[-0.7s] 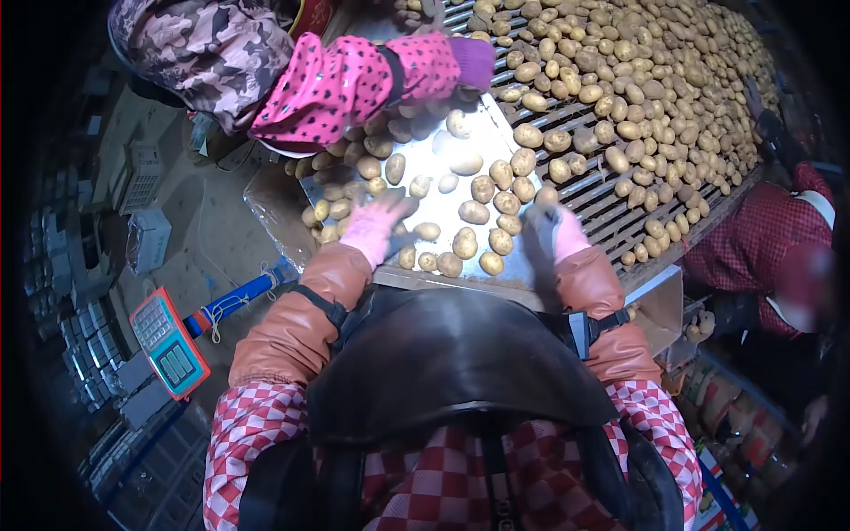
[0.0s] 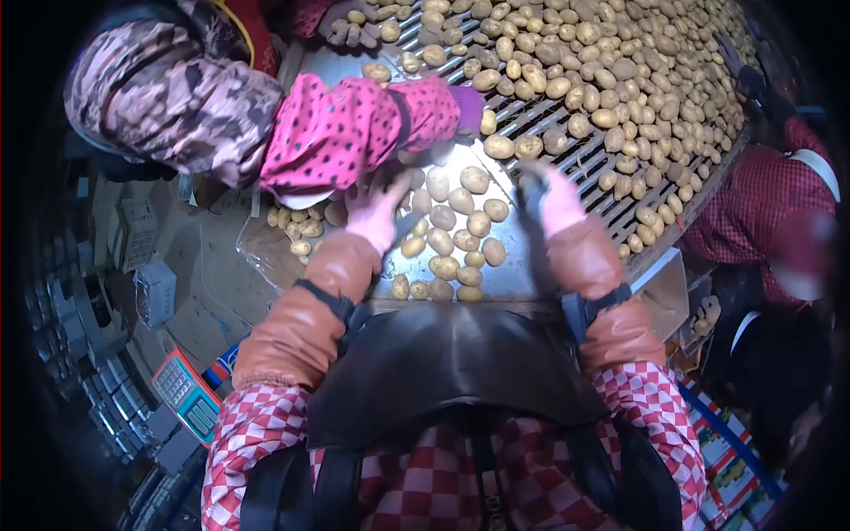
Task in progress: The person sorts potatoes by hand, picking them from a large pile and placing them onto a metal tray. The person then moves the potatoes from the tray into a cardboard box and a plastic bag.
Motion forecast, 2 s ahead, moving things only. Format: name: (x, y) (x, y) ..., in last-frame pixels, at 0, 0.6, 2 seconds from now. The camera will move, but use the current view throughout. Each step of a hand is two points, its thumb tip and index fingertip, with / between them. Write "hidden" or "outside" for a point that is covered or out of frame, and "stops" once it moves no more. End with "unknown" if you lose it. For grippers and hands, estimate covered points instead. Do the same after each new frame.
large spotted yellow potato: (529, 146) (546, 189) (576, 238)
left hand: (421, 219)/(414, 182) (460, 257)/(467, 220) (605, 283)/(591, 250)
right hand: (533, 168)/(533, 150) (570, 172)/(538, 161) (573, 228)/(555, 220)

